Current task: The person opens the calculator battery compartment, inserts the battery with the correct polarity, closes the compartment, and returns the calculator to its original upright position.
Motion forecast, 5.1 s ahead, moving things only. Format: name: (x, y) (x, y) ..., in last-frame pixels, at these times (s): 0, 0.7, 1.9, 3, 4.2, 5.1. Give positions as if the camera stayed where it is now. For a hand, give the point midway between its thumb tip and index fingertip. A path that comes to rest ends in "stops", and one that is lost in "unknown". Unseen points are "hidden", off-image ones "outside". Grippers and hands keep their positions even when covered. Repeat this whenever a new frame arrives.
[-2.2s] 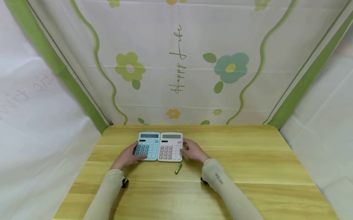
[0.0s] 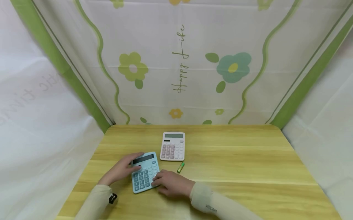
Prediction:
light blue calculator: (146, 172) (152, 180) (183, 176) (202, 176) stops
green and gold battery: (181, 167) (181, 167) (202, 171) (216, 169) (216, 160) (216, 159)
left hand: (141, 161) (144, 176) (173, 170) (193, 166) (187, 168) (190, 180)
right hand: (154, 191) (162, 195) (198, 188) (216, 172) (216, 164) (214, 172)

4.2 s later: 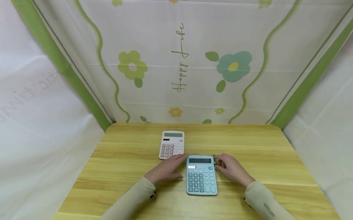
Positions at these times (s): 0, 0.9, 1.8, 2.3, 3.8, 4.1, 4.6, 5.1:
left hand: (186, 167) (188, 179) (193, 176) (194, 176) (198, 173) (195, 175) (191, 177) (189, 180)
right hand: (215, 164) (213, 172) (211, 165) (207, 163) (199, 163) (198, 167) (200, 171) (202, 173)

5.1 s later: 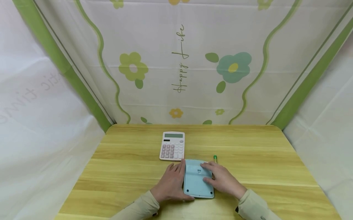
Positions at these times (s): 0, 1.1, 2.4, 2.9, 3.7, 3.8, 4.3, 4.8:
left hand: (189, 180) (189, 182) (190, 182) (196, 188) stops

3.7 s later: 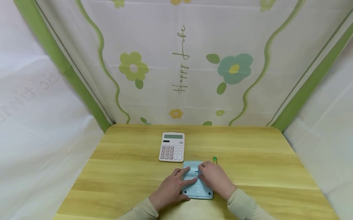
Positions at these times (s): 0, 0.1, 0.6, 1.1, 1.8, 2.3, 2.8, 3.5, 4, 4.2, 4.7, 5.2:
light blue battery cover: (197, 169) (197, 169) (197, 168) (196, 169) (196, 167) (195, 165) (195, 165) (196, 164) (200, 160) (205, 158) (215, 156) (220, 158)
right hand: (200, 176) (199, 176) (198, 174) (200, 174) (200, 172) (198, 169) (196, 168) (196, 167) (202, 163) (206, 161) (217, 158) (223, 158)

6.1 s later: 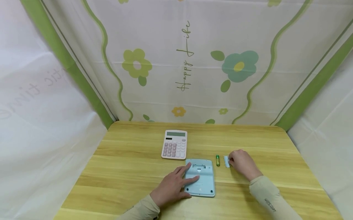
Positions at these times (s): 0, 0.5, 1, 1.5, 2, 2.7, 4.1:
green and gold battery: (218, 161) (218, 161) (218, 160) (218, 158) (217, 154) (209, 154) (212, 153)
right hand: (229, 163) (225, 160) (217, 160) (216, 162) (216, 158) (207, 157) (209, 151)

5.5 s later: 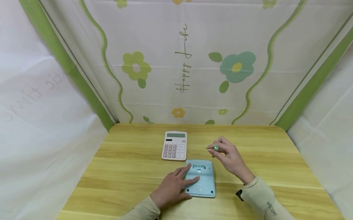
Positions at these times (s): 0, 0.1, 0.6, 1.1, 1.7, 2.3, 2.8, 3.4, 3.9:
green and gold battery: (216, 149) (215, 149) (212, 148) (204, 153) (200, 161) (197, 165) stops
right hand: (209, 151) (208, 150) (209, 148) (201, 156) (196, 164) (195, 166) (195, 168) (194, 171) (195, 171)

